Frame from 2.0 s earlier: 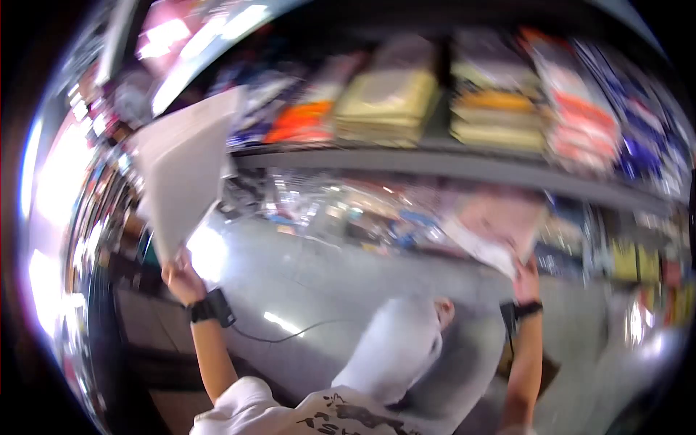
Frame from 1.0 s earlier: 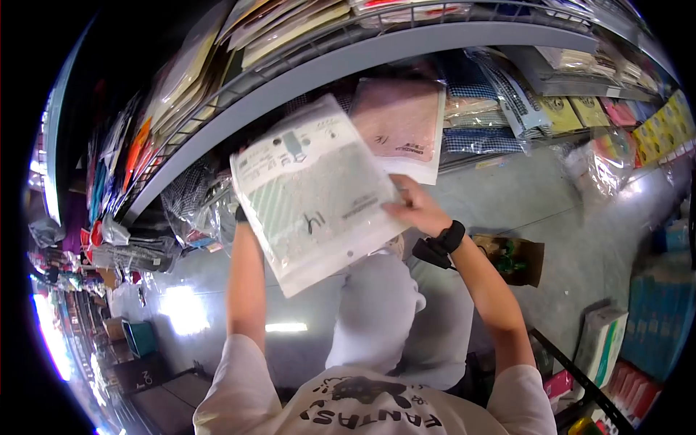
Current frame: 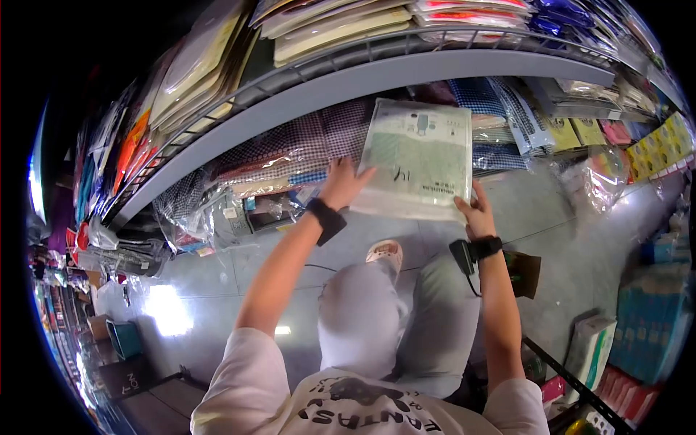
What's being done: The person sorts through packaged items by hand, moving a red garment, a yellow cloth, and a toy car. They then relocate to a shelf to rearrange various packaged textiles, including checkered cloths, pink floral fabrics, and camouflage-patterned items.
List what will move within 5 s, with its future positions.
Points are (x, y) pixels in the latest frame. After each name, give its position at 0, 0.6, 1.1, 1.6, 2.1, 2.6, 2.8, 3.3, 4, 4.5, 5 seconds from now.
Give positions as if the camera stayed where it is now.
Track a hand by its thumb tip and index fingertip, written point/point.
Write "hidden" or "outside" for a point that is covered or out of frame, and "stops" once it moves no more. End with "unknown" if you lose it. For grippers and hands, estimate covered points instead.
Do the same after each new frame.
pale green cloth in white packet: (416, 159) (434, 188) (345, 172) (189, 191) (189, 194) (185, 194) (188, 194) (177, 200) (201, 192) (191, 191) (191, 191)
purple checkered cloth packet: (346, 133) (346, 133) (346, 133) (346, 133) (346, 133) (346, 133) (346, 133) (346, 133) (346, 133) (365, 136) (379, 124)
brown checkered cloth packet with blue trim: (272, 158) (272, 158) (272, 158) (272, 158) (272, 158) (272, 158) (272, 158) (272, 158) (272, 158) (291, 156) (289, 151)
left hand: (372, 172)/(353, 165) (398, 195)/(398, 176) (295, 179)/(291, 160) (169, 198)/(175, 203) (177, 197)/(169, 181) (158, 199)/(149, 192) (157, 205)/(152, 194) (149, 210)/(143, 203) (189, 185)/(182, 176) (292, 186)/(295, 145) (283, 164)/(287, 141)
right hand: (456, 198)/(465, 180) (473, 235)/(481, 217) (464, 221)/(459, 197) (477, 218)/(470, 205) (470, 209)/(463, 202) (483, 197)/(478, 191) (498, 179)/(496, 173) (495, 169)/(492, 164) (390, 180)/(375, 144) (406, 155)/(395, 148) (418, 143)/(413, 131)

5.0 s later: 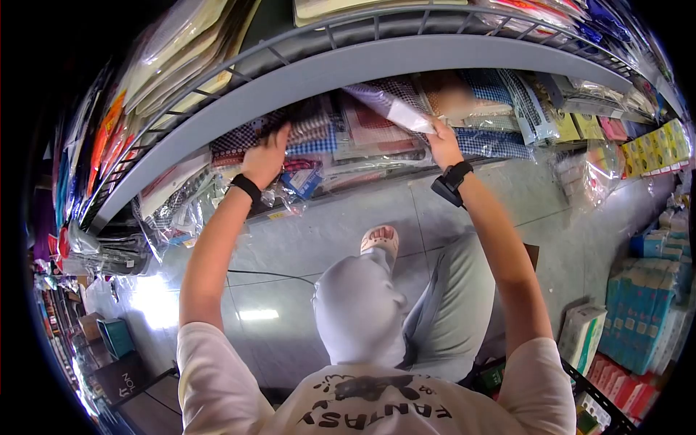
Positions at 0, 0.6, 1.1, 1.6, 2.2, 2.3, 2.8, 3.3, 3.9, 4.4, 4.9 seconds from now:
purple checkered cloth packet: (389, 105) (372, 127) (429, 117) hidden hidden hidden hidden hidden hidden hidden hidden
brown checkered cloth packet with blue trim: (285, 133) (249, 127) (368, 124) (396, 155) stops
blue gingham cloth packet with rabbit print: (486, 86) (486, 86) (486, 86) (454, 92) (394, 108) (381, 111) stops
pink floral packet with green stripe: (448, 96) (448, 96) (448, 96) (448, 96) (448, 96) (448, 96) (470, 97) (518, 133) (519, 172) (378, 155) (174, 185)
left hand: (278, 148)/(283, 122) (250, 109)/(247, 102) (372, 148)/(397, 125) (361, 123)/(356, 101) (296, 95)/(300, 94) (304, 102)/(298, 96) (289, 108)/(283, 103) (327, 128)/(310, 102) (457, 165)/(465, 140) (316, 166)/(320, 138) (176, 169)/(173, 163)
right hand: (427, 128)/(422, 114) (387, 154)/(372, 145) (411, 195)/(401, 179) (481, 88)/(481, 78) (336, 156)/(337, 135) (362, 143)/(360, 121) (476, 97)/(481, 104) (557, 160)/(565, 147) (582, 231)/(585, 211) (518, 182)/(503, 172) (503, 187)/(492, 179)

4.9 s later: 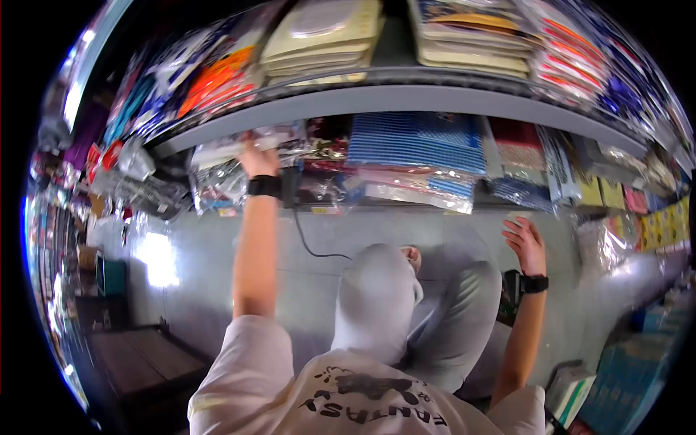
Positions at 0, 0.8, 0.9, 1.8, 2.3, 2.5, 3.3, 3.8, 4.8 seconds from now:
blue gingham cloth packet with rabbit print: (415, 141) (415, 141) (415, 141) (415, 141) (434, 164) (440, 143) (429, 136) (424, 130) (497, 127)
pink floral packet with green stripe: (248, 147) (276, 139) (283, 135) (404, 132) stops
left hand: (250, 135)/(247, 131) (264, 157)/(264, 154) (269, 158)/(267, 154) (424, 148)/(429, 128) (401, 136)/(433, 139) (389, 126)/(416, 137) (380, 105)/(372, 98) (382, 121)/(375, 110) (496, 132)/(493, 129)
right hand: (525, 226)/(517, 218) (524, 216)/(520, 213) (524, 215)/(520, 212) (517, 188)/(514, 186) (479, 158)/(485, 161) (478, 186)/(478, 193) (476, 182)/(480, 170) (455, 144)/(466, 133) (521, 169)/(521, 161)

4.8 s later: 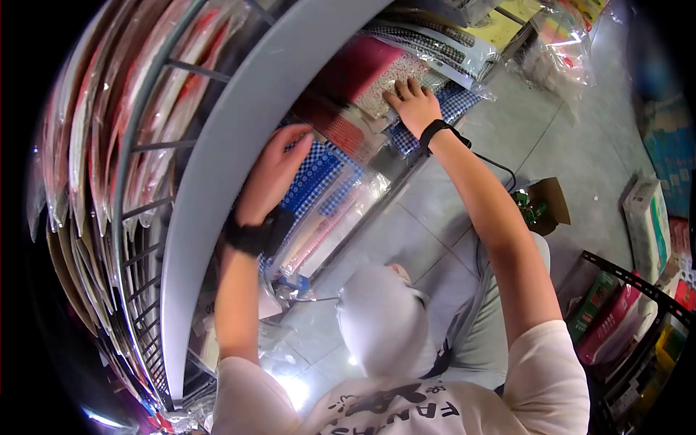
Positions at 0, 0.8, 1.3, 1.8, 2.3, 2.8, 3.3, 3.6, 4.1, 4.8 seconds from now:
bright pink cloth packet with floral border: (364, 74) (384, 111) (331, 190) (331, 196) (327, 206) (328, 209) (352, 143) (349, 154) (329, 178) (329, 178)
black and green checkered cloth packet: hidden (476, 119) (424, 114) (417, 115) (420, 120) (414, 100) stops
grey cloth in white packet: hidden hidden hidden hidden hidden (393, 43) (489, 79) (430, 160) (292, 326) (221, 311)
left hand: (306, 140)/(308, 131) (355, 143)/(347, 119) (286, 229)/(274, 201) (293, 240)/(277, 212) (295, 252)/(278, 226) (295, 255)/(277, 227) (332, 142)/(330, 120) (330, 169)/(316, 149) (303, 268)/(301, 232) (233, 316)/(226, 321)
right hand: (400, 101)/(391, 93) (427, 183)/(426, 153) (472, 136)/(487, 130) (460, 140)/(465, 112) (374, 100)/(369, 92) (394, 45)/(379, 38) (556, 122)/(549, 97) (534, 181)/(523, 166) (431, 279)/(414, 273) (451, 176)/(452, 179)

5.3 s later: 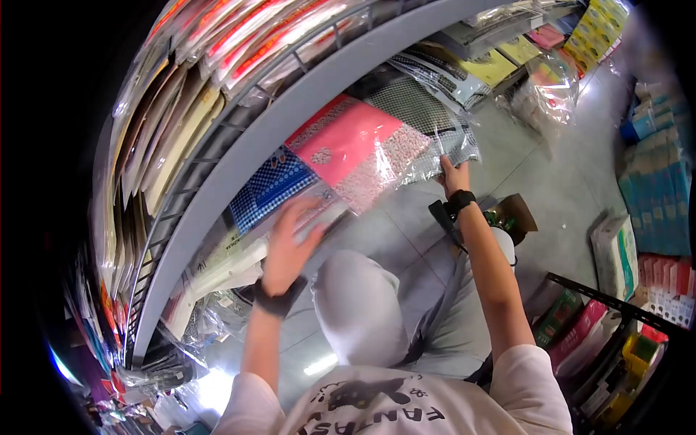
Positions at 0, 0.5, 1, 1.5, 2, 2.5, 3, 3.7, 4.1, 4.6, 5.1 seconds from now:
bright pink cloth packet with floral border: (357, 149) (352, 136) (418, 137) (506, 142) (571, 182) (579, 222) (574, 225) (426, 114) (381, 109) (386, 120) (382, 120)
black and green checkered cloth packet: (419, 117) (422, 148) (434, 197) (434, 115) (517, 123) hidden hidden hidden hidden hidden hidden
light blue packet with black checks: (444, 76) (444, 76) (444, 76) (444, 76) (444, 76) (444, 76) (444, 76) (444, 76) (444, 76) (444, 71) (407, 82)
left hand: (318, 227)/(307, 202) (380, 166)/(392, 137) (405, 201)/(415, 181) (384, 173)/(391, 160) (420, 145)/(411, 112) (409, 117)/(414, 101) (400, 122)/(399, 110) (371, 117)/(376, 109) (341, 114)/(336, 103) (340, 118)/(331, 106) (350, 100)/(347, 92)
right hand: (442, 156)/(447, 153) (448, 178)/(451, 174) (470, 178)/(443, 170) (544, 167)/(551, 159) (598, 216)/(611, 203) (601, 251)/(615, 245) (601, 252)/(611, 246) (467, 152)/(469, 139) (403, 125)/(416, 120) (444, 89)/(438, 83) (419, 99)/(417, 90)

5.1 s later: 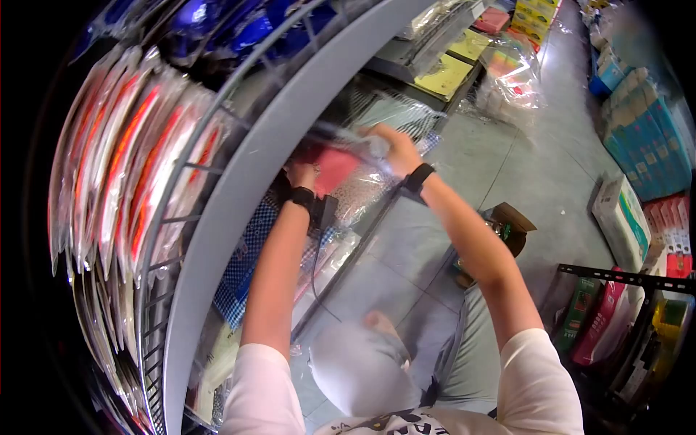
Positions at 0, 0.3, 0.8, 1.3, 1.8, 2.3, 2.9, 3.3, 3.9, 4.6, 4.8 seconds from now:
pale pink cloth in white packet: hidden hidden hidden hidden hidden hidden hidden (255, 407) (239, 334) hidden hidden
blue gingham cloth packet with rabbit print: (245, 261) (245, 261) (245, 261) (245, 261) (257, 274) (243, 302) (201, 393) stops
bright pink cloth packet with floral border: (343, 174) (325, 208) (325, 208) hidden hidden hidden hidden hidden hidden hidden hidden
grey cloth in white packet: (217, 353) (217, 353) (217, 353) (217, 353) (217, 353) (217, 353) (229, 349) (214, 393) (214, 357) (259, 288) (259, 288)
light blue packet with black checks: (348, 139) (306, 176) (306, 200) stops
left hand: (306, 160)/(300, 151) (290, 178)/(294, 169) (274, 286)/(279, 274) (229, 329)/(226, 326) (249, 288)/(227, 288) (223, 323)/(212, 317) (210, 362)/(201, 360) (197, 419)/(190, 409) (206, 386)/(203, 378) (199, 351)/(189, 347) (203, 350)/(195, 344)
right hand: (371, 146)/(367, 137) (360, 187)/(338, 174) outside (288, 292)/(286, 268) (280, 239)/(302, 207) (280, 235)/(290, 195) (310, 268)/(297, 244) (316, 271)/(299, 254) (262, 318)/(259, 312) (299, 260)/(297, 227) (307, 261)/(302, 228)

